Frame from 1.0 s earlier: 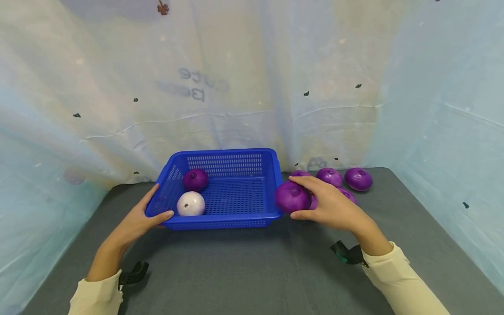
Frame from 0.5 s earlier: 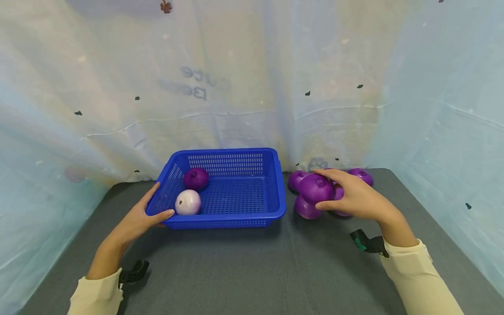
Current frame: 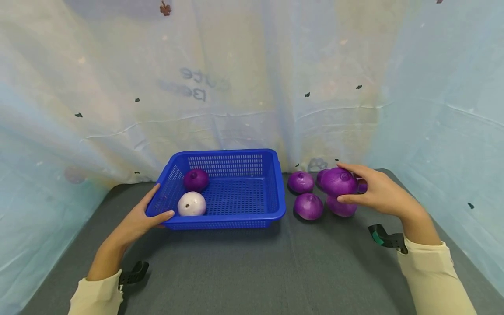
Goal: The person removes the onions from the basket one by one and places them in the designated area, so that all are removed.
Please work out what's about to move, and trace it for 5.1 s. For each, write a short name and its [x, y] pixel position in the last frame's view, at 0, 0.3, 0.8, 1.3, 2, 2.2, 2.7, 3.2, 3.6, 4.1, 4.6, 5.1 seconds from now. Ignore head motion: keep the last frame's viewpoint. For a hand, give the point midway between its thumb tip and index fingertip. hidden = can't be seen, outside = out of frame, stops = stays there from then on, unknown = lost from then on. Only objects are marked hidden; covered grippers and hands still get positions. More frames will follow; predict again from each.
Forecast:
purple onion: [339, 182] [348, 180] [355, 181] [357, 181] [359, 183] [359, 183] [360, 185] [362, 186] [364, 188] [365, 189] [363, 192] [363, 196]
right hand: [335, 181] [345, 179] [350, 180] [352, 180] [353, 181] [354, 181] [354, 184] [356, 185] [359, 185] [359, 187] [357, 191] [358, 195]

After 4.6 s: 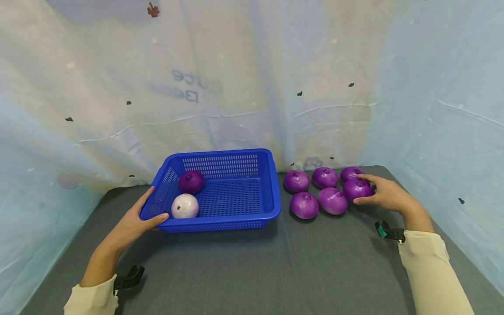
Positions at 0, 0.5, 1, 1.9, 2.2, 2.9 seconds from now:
right hand: [352, 188] [353, 193] [354, 193] [324, 184] [276, 192] unknown

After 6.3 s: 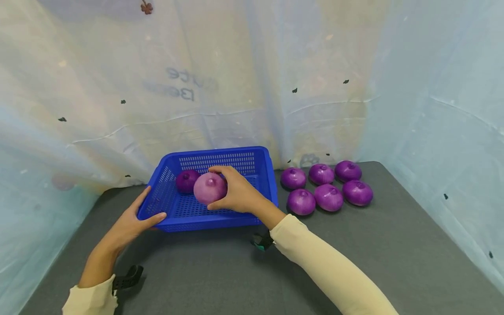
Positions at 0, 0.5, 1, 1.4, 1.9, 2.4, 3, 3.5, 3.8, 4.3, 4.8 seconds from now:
pale pink and white onion: [210, 189] [233, 193] [261, 199] [277, 202] [294, 206] [312, 203] [312, 222] [311, 230] [311, 235] [311, 232] [311, 229]
right hand: [204, 189] [226, 194] [255, 200] [271, 204] [288, 209] [306, 208] [307, 225] [306, 235] [306, 241] [306, 237] [306, 234]

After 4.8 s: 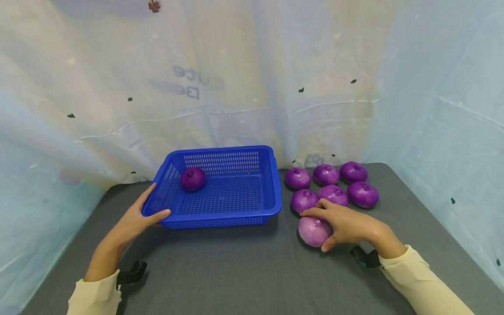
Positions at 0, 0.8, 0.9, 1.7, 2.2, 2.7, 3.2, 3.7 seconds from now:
right hand: [309, 234] [310, 230] [310, 230] [313, 220] [311, 213] [292, 202] [265, 191] unknown

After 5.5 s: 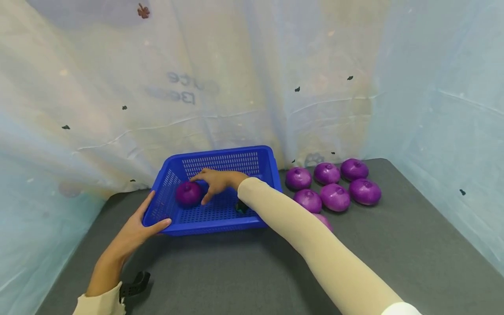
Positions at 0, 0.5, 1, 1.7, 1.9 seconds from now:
dark purple onion: [188, 193] [184, 210] [183, 212] [192, 200] hidden
right hand: [190, 192] [184, 207] [178, 215] [186, 202] unknown

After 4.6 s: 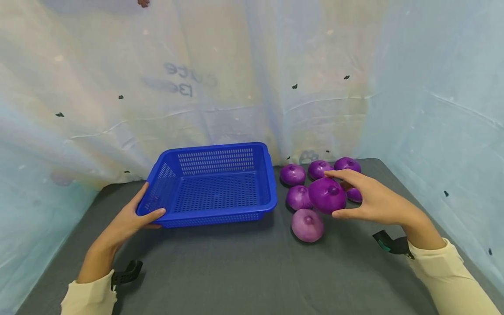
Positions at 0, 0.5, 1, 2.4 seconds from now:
dark purple onion: [327, 195] [339, 204] [340, 213] [339, 224]
right hand: [325, 195] [337, 204] [338, 214] unknown

